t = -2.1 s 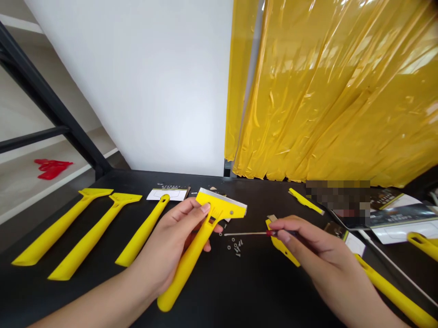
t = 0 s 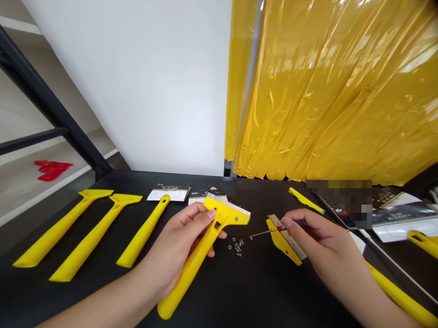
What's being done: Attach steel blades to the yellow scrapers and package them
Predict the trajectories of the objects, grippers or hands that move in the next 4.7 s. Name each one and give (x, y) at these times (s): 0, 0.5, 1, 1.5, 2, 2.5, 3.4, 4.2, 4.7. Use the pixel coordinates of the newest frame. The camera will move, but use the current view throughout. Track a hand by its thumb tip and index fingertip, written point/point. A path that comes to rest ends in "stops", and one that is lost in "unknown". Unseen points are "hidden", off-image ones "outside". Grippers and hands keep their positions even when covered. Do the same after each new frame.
yellow scraper with steel blade: (196, 255) (196, 255) (196, 256) (197, 256) (196, 259) (219, 291) (217, 293) (215, 289) (214, 278)
red-handled screwdriver: (285, 228) (281, 228) (282, 227) (280, 229) (289, 224) (290, 229) (287, 232) (287, 238) (282, 260)
small screw: (251, 237) (246, 239) (247, 240) (244, 240) (250, 235) (242, 243) (240, 246) (237, 243) (231, 233)
left hand: (217, 210)/(218, 217) (216, 210)/(218, 217) (217, 210)/(218, 217) (218, 210)/(218, 218) (223, 213)/(219, 220) (242, 246)/(247, 257) (242, 247)/(248, 256) (240, 242)/(239, 254) (236, 236)/(230, 249)
right hand: (285, 220)/(281, 226) (285, 219)/(280, 226) (284, 219)/(281, 229) (280, 218)/(278, 228) (293, 215)/(289, 221) (300, 219)/(293, 221) (293, 225)/(288, 225) (294, 236)/(290, 236) (297, 263)/(282, 261)

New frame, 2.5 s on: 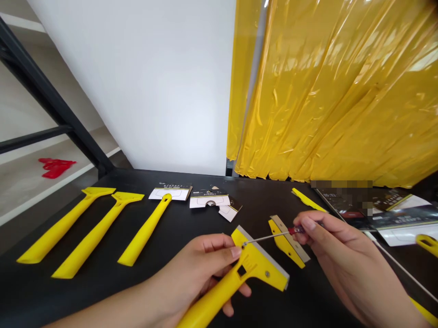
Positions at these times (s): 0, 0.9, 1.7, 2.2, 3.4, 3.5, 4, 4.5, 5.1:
yellow scraper with steel blade: (220, 293) (219, 295) (217, 291) (216, 280) (214, 276) (213, 276) stops
red-handled screwdriver: (294, 231) (291, 234) (291, 240) (286, 263) (283, 258) (281, 250) (277, 253) (276, 251) (276, 256)
small screw: (244, 244) (243, 247) (239, 244) (233, 234) (233, 229) (231, 227) stops
left hand: (245, 247)/(250, 258) (244, 248)/(251, 257) (243, 243)/(241, 256) (239, 237)/(232, 250) (237, 233)/(230, 249) (237, 233)/(230, 249) (236, 233)/(227, 249) (232, 229)/(226, 246) (232, 232)/(226, 248)
right hand: (305, 221)/(297, 223) (298, 227)/(292, 227) (299, 238)/(294, 238) (301, 266)/(287, 264) (287, 262)/(284, 265) (287, 262)/(284, 263) (284, 263)/(277, 256) (282, 257)/(277, 253) (279, 260)/(280, 270)

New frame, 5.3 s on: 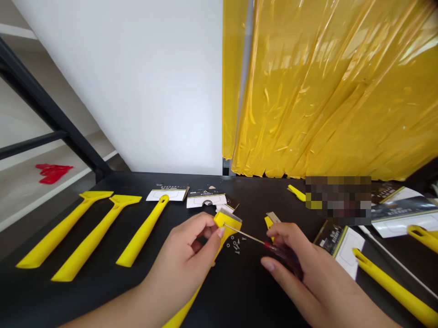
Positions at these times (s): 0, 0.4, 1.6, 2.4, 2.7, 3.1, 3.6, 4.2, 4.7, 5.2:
yellow scraper with steel blade: (204, 274) (215, 255) (220, 292) (240, 204) (269, 178) (263, 182) (263, 183) (262, 184) (259, 185) (257, 187)
red-handled screwdriver: (270, 246) (267, 251) (286, 259) (309, 219) (326, 213) (323, 216) (327, 219) (320, 219) stops
black and white cardboard sleeve: (206, 198) (206, 198) (206, 198) (211, 179) (212, 201) (207, 200) (210, 203) (213, 205) (204, 203) (203, 205)
left hand: (226, 230)/(220, 246) (222, 231)/(218, 245) (242, 249)/(243, 258) (198, 195)/(203, 187) (204, 203)/(207, 189) (201, 202)/(202, 193) (217, 210)/(214, 204) (210, 205)/(215, 202) (199, 197)/(217, 197) (199, 199)/(214, 194)
right hand: (272, 256)/(268, 253) (267, 260)/(267, 269) (260, 261)/(274, 280) (295, 216)/(306, 244) (305, 209)/(311, 227) (303, 213)/(308, 230) (303, 214)/(307, 230) (300, 213)/(306, 229) stops

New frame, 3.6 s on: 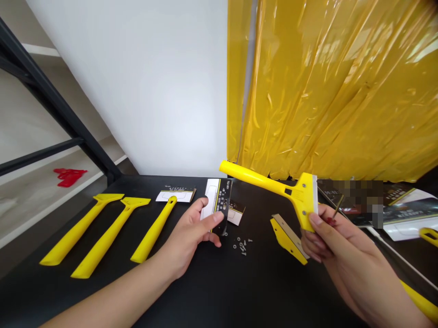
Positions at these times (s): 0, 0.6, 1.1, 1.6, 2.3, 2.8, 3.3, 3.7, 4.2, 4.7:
yellow scraper with steel blade: (269, 184) (268, 185) (265, 186) (263, 188) (260, 187) (257, 191) (248, 210) (243, 211) (258, 225) (254, 226)
red-handled screwdriver: (333, 219) (327, 219) (328, 219) (326, 219) (322, 219) (319, 219) (308, 227) (307, 226) (330, 219) (329, 224)
black and white cardboard sleeve: (218, 204) (220, 206) (212, 204) (211, 206) (208, 210) (205, 207) (201, 205) (210, 212) (231, 248) (226, 243)
left hand: (224, 210)/(221, 204) (218, 206)/(222, 203) (207, 198)/(224, 198) (207, 200)/(221, 195) (203, 201)/(222, 201) (200, 200)/(219, 196) (201, 200)/(215, 198) (202, 199)/(214, 195) (237, 243)/(238, 227) (236, 228)/(238, 218)
right hand: (309, 214)/(313, 230) (306, 213)/(313, 229) (308, 214)/(312, 229) (306, 216)/(312, 230) (306, 213)/(308, 227) (302, 212)/(305, 229) (291, 224)/(291, 234) (289, 222)/(292, 238) (307, 218)/(307, 227) (304, 223)/(303, 236)

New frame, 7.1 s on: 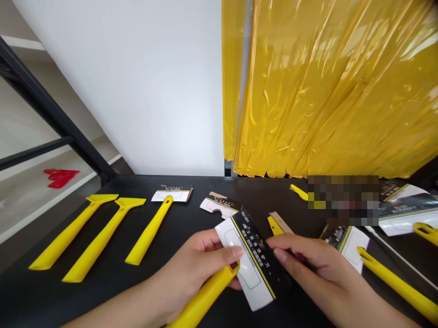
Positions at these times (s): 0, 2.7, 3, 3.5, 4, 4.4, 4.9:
yellow scraper with steel blade: (211, 290) (125, 233) stops
red-handled screwdriver: (301, 258) hidden hidden (299, 228) (274, 229) (281, 228) (290, 217)
black and white cardboard sleeve: (252, 259) (155, 194) stops
black and white cardboard sleeve: (219, 205) (219, 205) (219, 205) (219, 205) (219, 202) (242, 209) (249, 198)
yellow scraper without blade: (103, 237) (169, 274) (173, 268) (169, 232) (178, 240) (197, 250) (185, 237)
left hand: (248, 247)/(255, 249) (214, 254)/(207, 254) (218, 241)/(213, 246) (199, 200)/(191, 209) (205, 201)/(201, 210) (226, 240)/(229, 221) (208, 206)/(207, 206)
right hand: (275, 256)/(260, 256) (276, 256)/(260, 243) (283, 253)/(260, 240) (273, 222)/(257, 216) (256, 209)/(243, 203) (265, 205)/(249, 199) (274, 195)/(258, 188)

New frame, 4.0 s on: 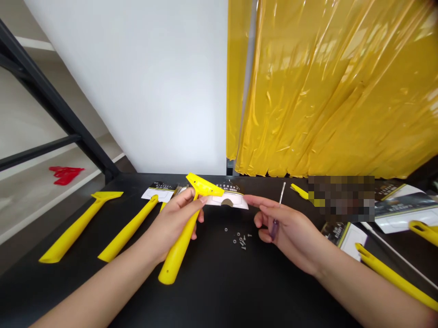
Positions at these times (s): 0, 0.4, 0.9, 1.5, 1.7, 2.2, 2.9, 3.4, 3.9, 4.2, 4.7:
red-handled screwdriver: (276, 224) (283, 222) (292, 212) (306, 197) (296, 202) (422, 193) (288, 218) (286, 221) (287, 219) (297, 214) (296, 230)
black and white cardboard sleeve: (224, 198) (246, 204) (252, 194) (249, 208) stops
yellow scraper without blade: (186, 231) (205, 241) (192, 230) (195, 231) (194, 232) (194, 230) (188, 225) (190, 226) (190, 230) (192, 237) (198, 260)
left hand: (210, 197)/(205, 206) (231, 233)/(233, 216) (213, 201)/(211, 202) (217, 204)/(212, 209) (217, 202)/(212, 209) (213, 202)/(210, 208) (208, 196)/(206, 209) (211, 200)/(209, 213) (214, 203)/(210, 217) (217, 207)/(210, 227) (230, 226)/(220, 247)
right hand: (259, 205)/(246, 200) (268, 201)/(252, 195) (276, 192)/(261, 185) (292, 194)/(273, 184) (286, 201)/(275, 197) (390, 183)/(395, 185) (282, 213)/(270, 207) (280, 215)/(269, 213) (281, 212)/(273, 214) (287, 212)/(290, 217) (284, 231)/(288, 230)

